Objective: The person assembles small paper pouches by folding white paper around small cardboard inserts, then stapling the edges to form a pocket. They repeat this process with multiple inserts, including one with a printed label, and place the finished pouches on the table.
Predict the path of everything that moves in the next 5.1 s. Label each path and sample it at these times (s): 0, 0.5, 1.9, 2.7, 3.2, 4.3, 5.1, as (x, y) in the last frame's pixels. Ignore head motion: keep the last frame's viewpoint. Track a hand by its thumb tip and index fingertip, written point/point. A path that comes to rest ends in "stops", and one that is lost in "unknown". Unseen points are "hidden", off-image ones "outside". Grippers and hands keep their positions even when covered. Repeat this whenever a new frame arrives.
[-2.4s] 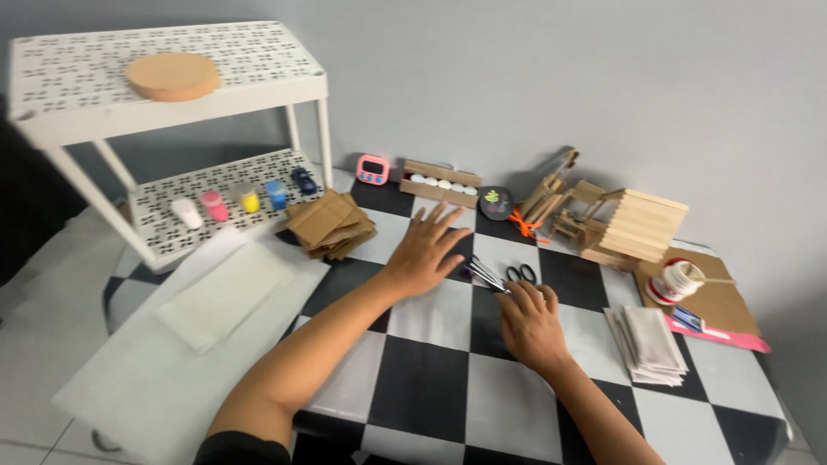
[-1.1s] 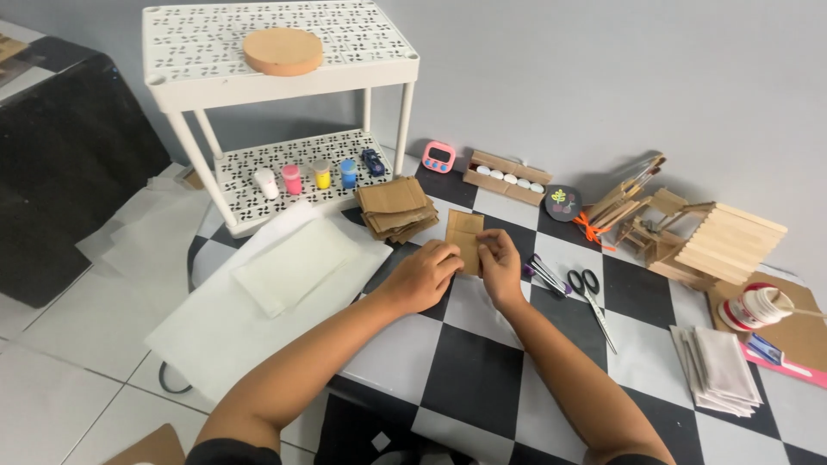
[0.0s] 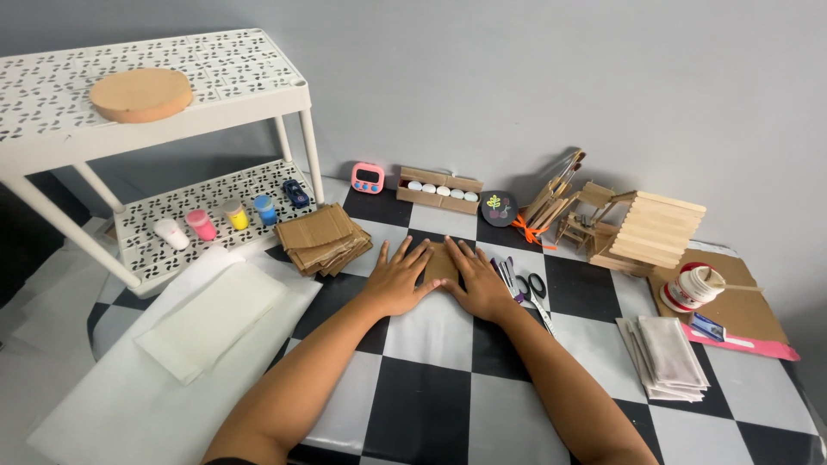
small cardboard insert with red printed label: (441, 264) (442, 268) (440, 258) (429, 259) (420, 264) (420, 264) (462, 250)
small white paper sheet: hidden hidden hidden hidden hidden (221, 312) (436, 223)
left hand: (440, 282)/(432, 250) (441, 283)/(432, 257) (426, 271)/(422, 267) (409, 272)/(414, 271) (266, 280)/(271, 276) (174, 287)/(184, 273) (412, 227)/(413, 216)
right hand: (438, 279)/(445, 236) (454, 265)/(460, 238) (467, 264)/(455, 244) (437, 287)/(427, 271) (323, 307)/(309, 304) (247, 323)/(231, 311) (447, 282)/(453, 261)

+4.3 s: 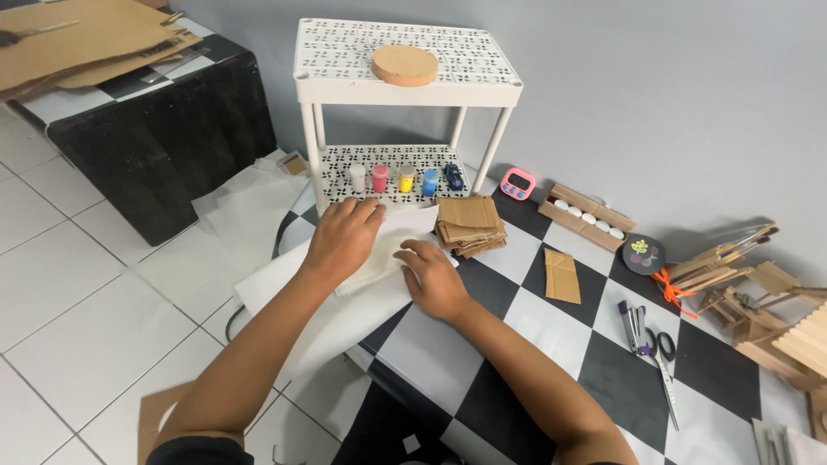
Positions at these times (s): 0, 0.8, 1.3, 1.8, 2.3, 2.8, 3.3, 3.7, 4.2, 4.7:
small cardboard insert with red printed label: (561, 275) (611, 278) (644, 280) (610, 282) (592, 291) (590, 303) stops
small white paper sheet: (388, 252) (586, 244) (574, 260) (578, 272) (577, 284) (581, 297) (571, 294) stops
left hand: (373, 218)/(381, 211) (576, 239)/(575, 230) (570, 259)/(574, 242) (603, 285)/(596, 266) (598, 289)/(588, 261) (593, 296)/(618, 263) outside outside outside outside
right hand: (406, 268)/(397, 254) (580, 304)/(590, 287) (627, 300)/(658, 278) (594, 305)/(625, 280) (611, 309)/(628, 288) (614, 316)/(620, 290) outside outside outside outside

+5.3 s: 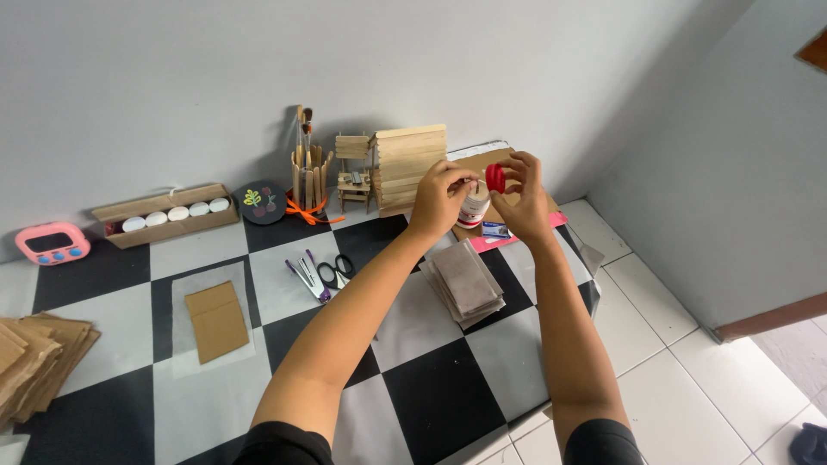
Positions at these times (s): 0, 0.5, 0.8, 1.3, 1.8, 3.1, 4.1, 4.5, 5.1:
small cardboard insert with red printed label: (217, 322) (217, 322) (217, 322) (217, 322) (217, 322) (212, 313) (205, 317) (168, 322) (177, 314)
small white paper sheet: (213, 319) (213, 319) (213, 319) (213, 319) (213, 319) (213, 319) (194, 320) (175, 321) (181, 312)
red glue jar lid: (495, 178) (483, 186) (482, 187) stops
left hand: (474, 182)/(478, 175) (474, 190)/(475, 181) (460, 206)/(469, 194) (432, 203)/(444, 189) (335, 221)/(347, 208) (188, 322)/(188, 304) (159, 316)/(134, 284) (160, 318)/(162, 302) (147, 319)/(154, 307)
right hand: (491, 197)/(512, 153) (478, 199)/(486, 163) (477, 202)/(475, 186) (477, 207)/(475, 182) (484, 202)/(483, 179) (187, 345)/(202, 301) (231, 321)/(233, 310) (221, 316)/(228, 294) (220, 315)/(221, 316)

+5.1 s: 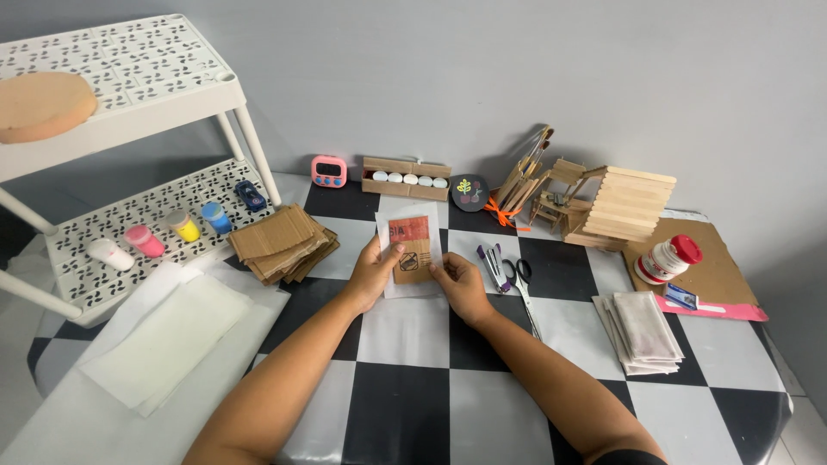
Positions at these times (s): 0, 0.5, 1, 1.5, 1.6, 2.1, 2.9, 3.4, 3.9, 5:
small cardboard insert with red printed label: (411, 249) (398, 242) (384, 235) (377, 233) (378, 232) (366, 227) (360, 224) (357, 223) (363, 225) (363, 226)
small white paper sheet: (411, 249) (399, 242) (386, 235) (380, 234) (380, 233) (367, 228) (364, 225) (360, 223) (366, 225) (367, 226)
black-handled scissors: (523, 289) (528, 303) (521, 286) (522, 287) (525, 285) (458, 304) (448, 276) stops
left hand: (410, 243)/(412, 237) (396, 237)/(378, 208) (378, 231)/(358, 203) (372, 228)/(353, 205) (371, 229)/(352, 205) (355, 224)/(337, 203) (349, 221)/(326, 206) (347, 219)/(324, 205) (349, 221)/(332, 205) (352, 223)/(336, 206)
right hand: (431, 264)/(428, 266) (504, 252)/(499, 252) (529, 277)/(511, 262) (544, 273)/(529, 265) (554, 283)/(542, 275) (486, 316)/(464, 289) (451, 295)/(445, 292) (451, 301)/(445, 297) (450, 294)/(446, 293) (445, 295)/(444, 296)

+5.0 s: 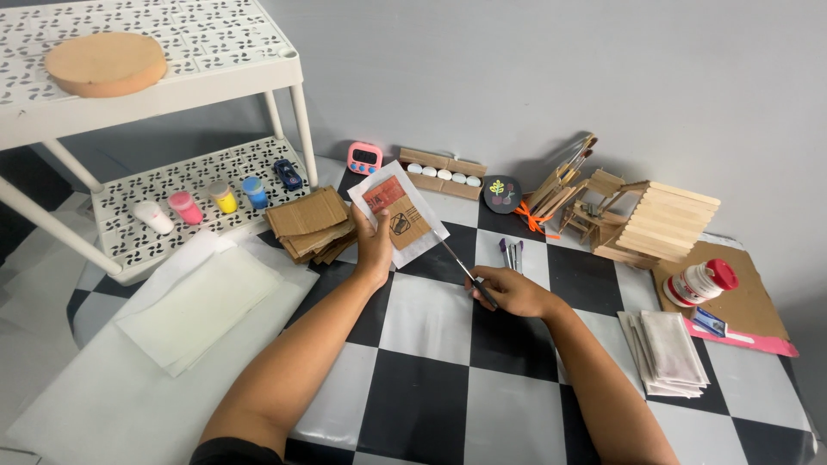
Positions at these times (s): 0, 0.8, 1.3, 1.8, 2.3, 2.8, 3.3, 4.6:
small cardboard insert with red printed label: (397, 213) (396, 213) (396, 209) (401, 211) (401, 211) (400, 212) (421, 272) (430, 213)
small white paper sheet: (398, 214) (398, 214) (396, 211) (401, 213) (401, 213) (400, 213) (426, 272) (427, 213)
black-handled scissors: (469, 274) (468, 273) (458, 284) (454, 286) (454, 286) (461, 287) (535, 233) (476, 252)
left hand: (385, 209)/(370, 192) (389, 208)/(367, 189) (387, 204)/(357, 187) (390, 206)/(360, 191) (389, 206)/(360, 190) (391, 209)/(369, 192) (429, 263)/(442, 246) (429, 229)/(419, 210)
right hand: (470, 291)/(467, 292) (471, 295)/(469, 295) (464, 306)/(464, 303) (459, 306)/(462, 308) (460, 306)/(457, 302) (469, 313)/(463, 303) (517, 263)/(513, 242) (456, 267)/(460, 252)

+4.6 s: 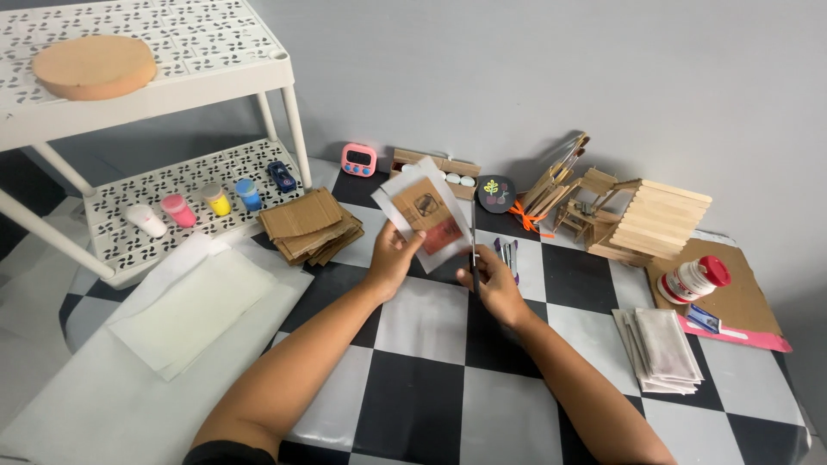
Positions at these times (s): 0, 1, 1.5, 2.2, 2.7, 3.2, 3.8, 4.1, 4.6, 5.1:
small cardboard insert with red printed label: (428, 216) (401, 199) (402, 199) (401, 201) (401, 201) (401, 201) (435, 249) (437, 259) (451, 282) (456, 280)
small white paper sheet: (425, 216) (401, 204) (402, 204) (401, 209) (401, 209) (401, 209) (432, 252) (432, 260) (449, 280) (453, 281)
black-handled scissors: (474, 254) (449, 276) (450, 278) (467, 267) (467, 268) (468, 268) (561, 271) stops
left hand: (427, 232)/(417, 212) (405, 216)/(394, 198) (403, 216)/(394, 200) (398, 218)/(391, 202) (400, 219)/(393, 203) (398, 221)/(391, 203) (426, 258)/(431, 234) (432, 268)/(441, 238) (439, 289)/(469, 265) (443, 280)/(451, 257)
right hand: (455, 270)/(458, 254) (449, 300)/(453, 297) (451, 301)/(453, 297) (460, 287)/(461, 287) (459, 286)/(462, 286) (460, 289)/(464, 290) (565, 294)/(567, 286) (558, 302)/(568, 289) (516, 244)/(515, 234) (471, 267)/(482, 256)

